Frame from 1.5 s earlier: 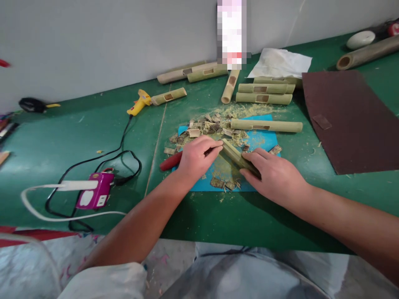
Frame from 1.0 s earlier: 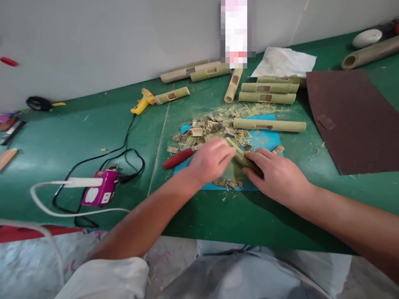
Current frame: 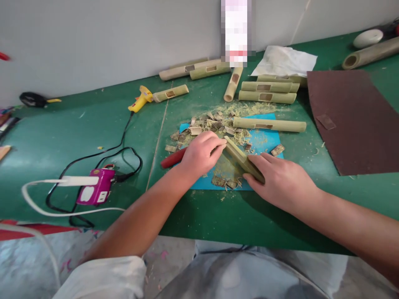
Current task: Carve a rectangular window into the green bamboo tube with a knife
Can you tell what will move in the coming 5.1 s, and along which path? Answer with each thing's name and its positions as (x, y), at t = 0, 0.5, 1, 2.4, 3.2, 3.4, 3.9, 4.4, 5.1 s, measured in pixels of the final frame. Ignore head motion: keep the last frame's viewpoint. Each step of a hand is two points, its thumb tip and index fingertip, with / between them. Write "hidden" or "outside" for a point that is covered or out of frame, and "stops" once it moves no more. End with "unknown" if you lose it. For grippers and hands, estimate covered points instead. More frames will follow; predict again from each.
left hand: (226, 145)/(228, 147) (236, 159)/(237, 159) (235, 157)/(237, 156) (233, 156)/(234, 155) (233, 155)/(236, 153) (231, 151)/(233, 150) (233, 154)/(236, 152) (221, 143)/(223, 141) (220, 144)/(221, 142)

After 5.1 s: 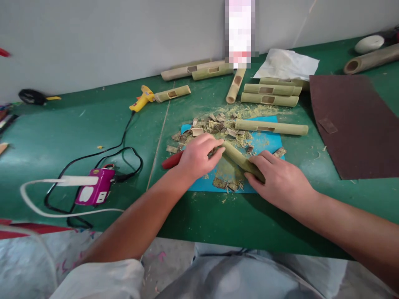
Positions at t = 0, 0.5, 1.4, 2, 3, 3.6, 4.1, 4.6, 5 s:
small piece of dark sandpaper: (214, 150) (210, 145) (213, 146) (217, 150) (225, 163) (224, 165) (226, 165) (221, 164) (218, 163)
left hand: (222, 146)/(223, 144) (216, 142)/(222, 138) (223, 146)/(223, 145) (225, 150)/(228, 149) (223, 164)/(228, 164) (225, 166)/(230, 167) (227, 166)/(231, 169) (228, 168)/(229, 171) (232, 162)/(234, 165)
right hand: (249, 171)/(251, 167) (250, 169)/(251, 160) (247, 163)/(244, 153) (257, 163)/(249, 157) (247, 167)/(246, 163) stops

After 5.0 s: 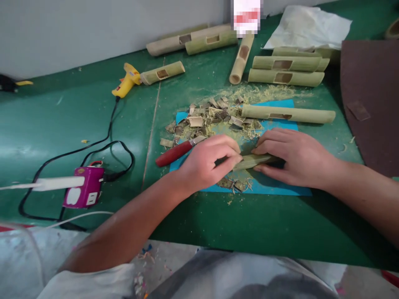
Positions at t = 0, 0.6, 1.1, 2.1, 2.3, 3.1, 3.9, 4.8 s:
small piece of dark sandpaper: (223, 160) (232, 158) (226, 157) (227, 155) (225, 157) (223, 158) (231, 154) (222, 158)
left hand: (241, 159)/(242, 163) (234, 159)/(237, 158) (234, 159)/(237, 159) (235, 158)/(235, 159) stops

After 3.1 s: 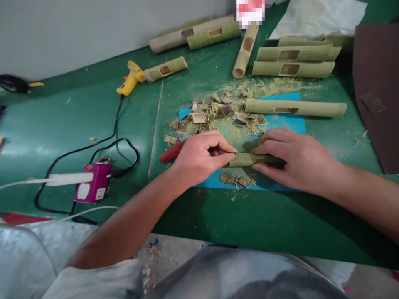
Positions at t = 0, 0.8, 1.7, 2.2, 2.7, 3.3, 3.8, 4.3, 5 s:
green bamboo tube: (252, 159) (254, 158) (250, 160) (256, 160) (252, 160) (257, 153) (254, 150) stops
small piece of dark sandpaper: (227, 154) (234, 150) (226, 154) (240, 153) (228, 154) (219, 151) (220, 142) (218, 145) hidden
left hand: (237, 154)/(237, 155) (237, 155)/(237, 155) (237, 156)/(237, 157) (241, 157)/(241, 159) (237, 157)/(237, 159) (233, 151)/(234, 151) (231, 146)/(233, 138) (229, 139)/(233, 137) (234, 143)/(234, 140)
right hand: (257, 164)/(257, 161) (257, 164)/(257, 160) (257, 165)/(257, 160) (258, 164)/(258, 161) (256, 165)/(256, 160) (274, 162)/(274, 157) (259, 161)/(266, 157) stops

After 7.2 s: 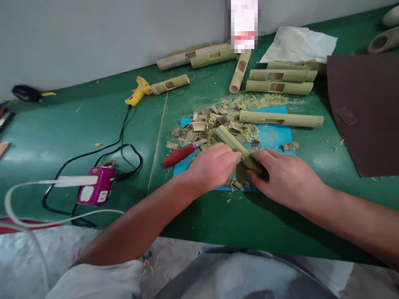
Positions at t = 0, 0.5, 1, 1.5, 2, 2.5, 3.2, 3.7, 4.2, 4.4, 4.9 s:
small piece of dark sandpaper: hidden hidden hidden hidden hidden (214, 145) (210, 136) (212, 139) (210, 143) stops
left hand: (233, 152)/(233, 154) (231, 148)/(232, 150) (229, 146)/(230, 147) (233, 154)/(235, 154) (237, 160)/(236, 163) (227, 145)/(229, 145) (218, 136)/(218, 132) (220, 140)/(222, 133) (218, 142)/(221, 136) (218, 142)/(222, 138) (221, 141)/(223, 138)

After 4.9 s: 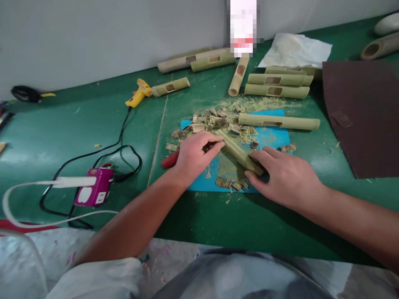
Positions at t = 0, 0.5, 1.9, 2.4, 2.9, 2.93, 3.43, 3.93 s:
left hand: (221, 143)/(223, 140) (219, 143)/(223, 139) (222, 147)/(223, 140) (223, 143)/(225, 143) (228, 148)/(230, 148) (227, 147)/(229, 148) (231, 153)/(233, 154) (234, 155)/(235, 156)

